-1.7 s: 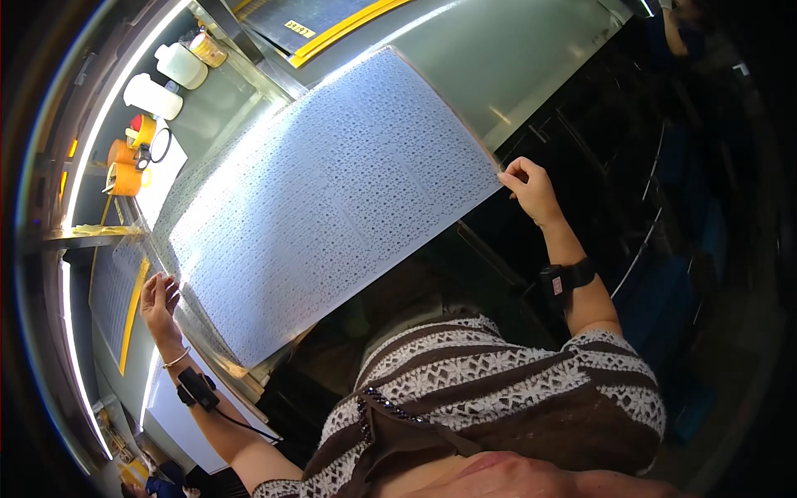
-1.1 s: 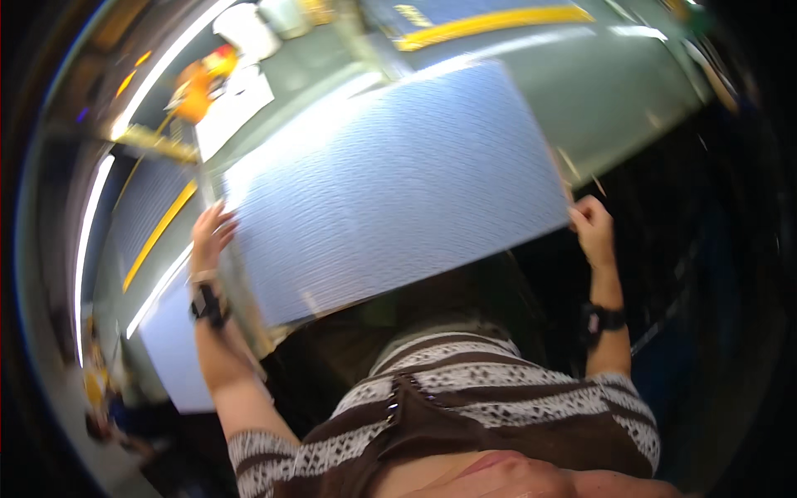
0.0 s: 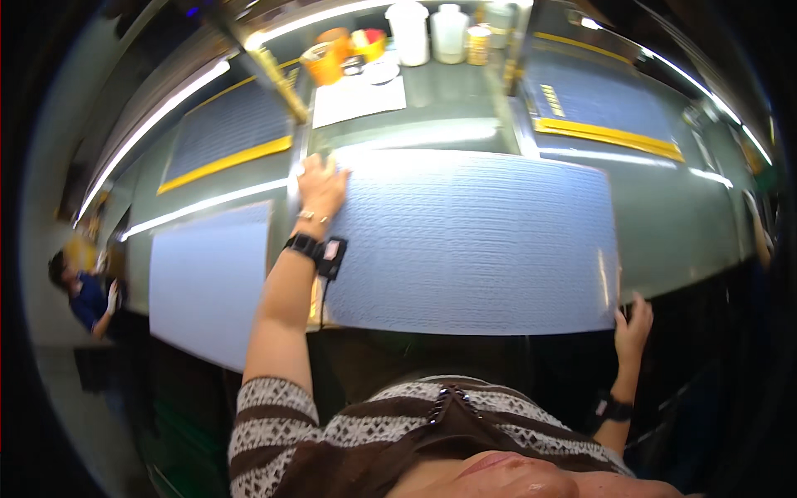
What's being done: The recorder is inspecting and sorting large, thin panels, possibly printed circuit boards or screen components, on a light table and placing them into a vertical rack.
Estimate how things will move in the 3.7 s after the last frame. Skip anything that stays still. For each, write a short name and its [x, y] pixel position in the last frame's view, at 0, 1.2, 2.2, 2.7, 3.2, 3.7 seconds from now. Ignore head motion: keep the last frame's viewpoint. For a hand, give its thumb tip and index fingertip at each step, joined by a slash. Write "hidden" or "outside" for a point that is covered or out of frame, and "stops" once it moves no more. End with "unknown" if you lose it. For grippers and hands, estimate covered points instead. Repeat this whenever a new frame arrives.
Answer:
transparent patterned film: [471, 239] [467, 250] [472, 276] outside hidden hidden
pale blue coated panel: [471, 243] [473, 244] [493, 253] outside hidden hidden
pale blue coated panel: [205, 280] [205, 280] [205, 280] [205, 280] [233, 283] [223, 310]
left hand: [343, 172]/[332, 159] [332, 260]/[312, 240] [328, 338]/[336, 339] [65, 213]/[80, 185] [225, 342]/[241, 349] [219, 386]/[214, 375]
right hand: [624, 311]/[636, 293] [630, 321]/[623, 318] [644, 323]/[635, 297] [645, 59]/[616, 38] [142, 32]/[141, 56] [231, 220]/[247, 223]

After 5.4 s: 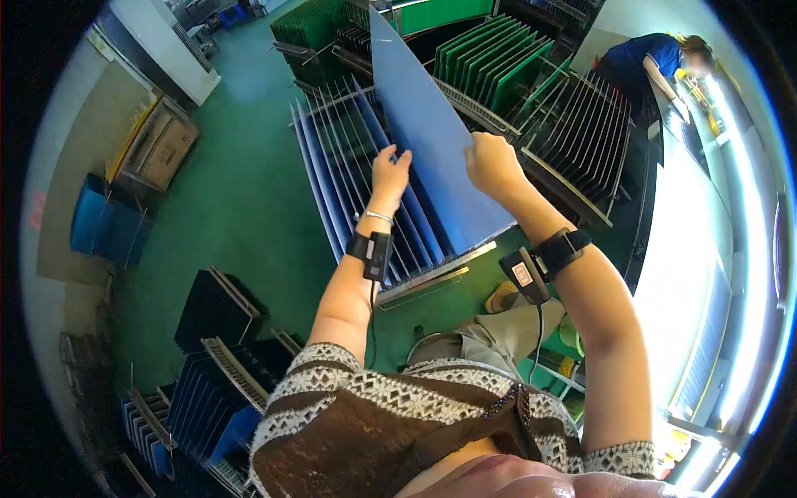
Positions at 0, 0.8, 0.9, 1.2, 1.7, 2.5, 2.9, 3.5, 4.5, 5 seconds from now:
pale blue coated panel: [430, 143] [429, 138] [426, 139] [419, 133] [430, 132] [431, 136] [422, 159] [437, 177] hidden hidden
pale blue coated panel: hidden hidden hidden hidden hidden hidden hidden [385, 153] [672, 301] [705, 345]
left hand: [410, 153]/[393, 148] [396, 139]/[378, 144] [398, 140]/[379, 145] [395, 137]/[379, 139] [414, 121]/[407, 120] [413, 125]/[405, 122] [395, 130]/[384, 134] [373, 66]/[364, 74] [622, 171]/[627, 195] [737, 218]/[742, 229]
right hand: [472, 150]/[475, 153] [465, 164]/[467, 159] [463, 168]/[465, 163] [461, 166]/[464, 162] [467, 161]/[472, 158] [465, 163]/[472, 162] [448, 174]/[465, 159] [605, 298]/[606, 286] [638, 420]/[652, 411] outside/[621, 490]

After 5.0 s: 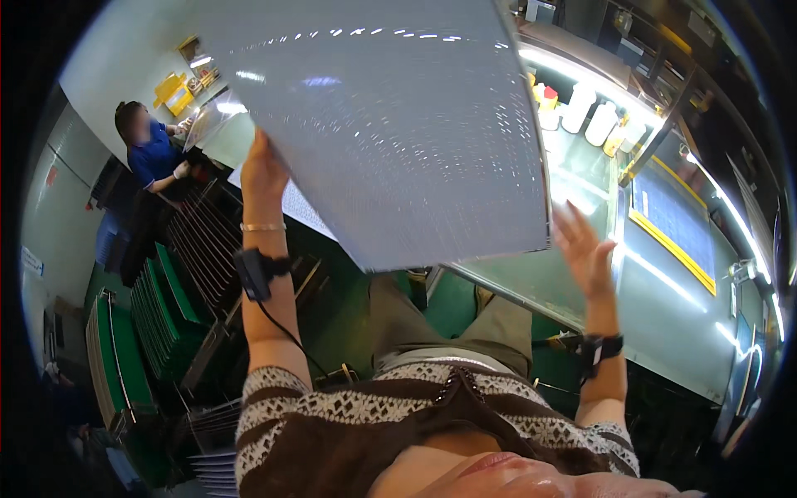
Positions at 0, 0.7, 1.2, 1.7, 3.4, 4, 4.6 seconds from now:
pale blue coated panel: [398, 131] [534, 257] [520, 257] stops
transparent patterned film: [293, 203] [293, 203] [293, 203] [294, 187] hidden [526, 155] [553, 239]
left hand: [259, 129]/[274, 113] [566, 193]/[560, 175] [308, 191]/[273, 189] [321, 210]/[305, 199] [359, 192]/[342, 176] [352, 158]/[389, 165] [419, 162]/[422, 162]
right hand: [612, 245]/[563, 203] [506, 336]/[494, 346] [488, 339]/[488, 350] [378, 254]/[365, 235] unknown

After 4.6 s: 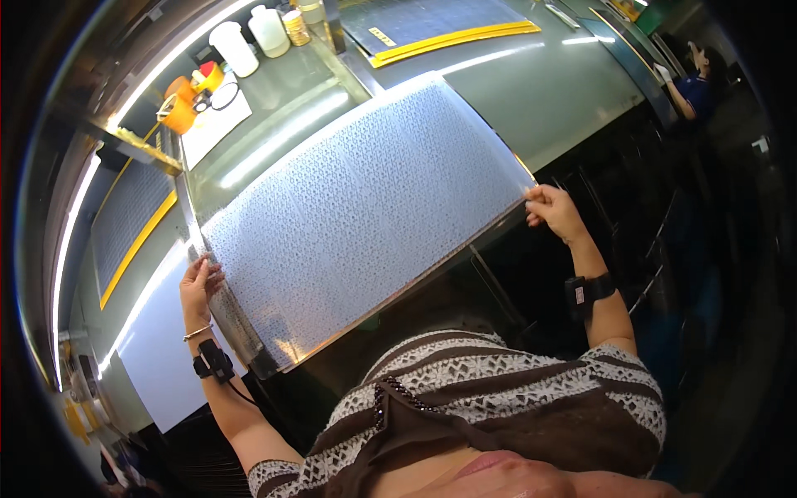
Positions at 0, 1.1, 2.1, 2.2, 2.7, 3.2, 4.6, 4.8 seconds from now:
pale blue coated panel: [367, 218] [367, 218] [367, 218] [367, 218] [367, 218] [352, 217] [320, 225] [269, 317]
transparent patterned film: [361, 218] [342, 210] [309, 226] [309, 224] [353, 215] [338, 213] hidden hidden
pale blue coated panel: [162, 355] [162, 355] [162, 355] [162, 355] [162, 355] [162, 355] [162, 334] [155, 328]
left hand: [209, 262]/[212, 255] [207, 235]/[203, 230] [208, 237]/[207, 225] [208, 238]/[208, 226] [220, 232]/[203, 224] [222, 241]/[199, 234] [179, 371]/[179, 369] [174, 372]/[171, 366]
right hand: [530, 201]/[529, 200] [538, 180]/[547, 186] [545, 183]/[551, 188] [546, 184]/[552, 187] [517, 147]/[503, 124] [455, 86]/[444, 73] [375, 103]/[361, 92] [260, 163]/[263, 165]

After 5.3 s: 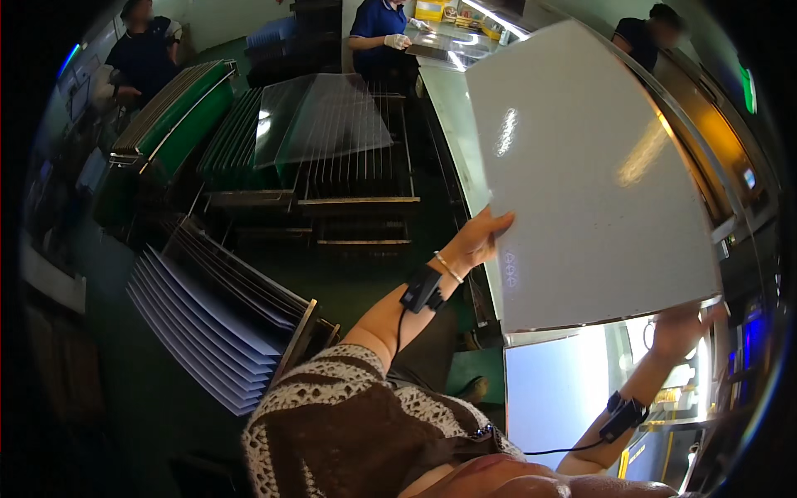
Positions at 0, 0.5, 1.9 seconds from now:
pale blue coated panel: [592, 193] [510, 210] [495, 209]
left hand: [512, 214]/[524, 200] [447, 181]/[495, 183] [457, 225]/[474, 228]
right hand: [711, 316]/[699, 283] [545, 291]/[529, 266] [465, 308]/[462, 300]

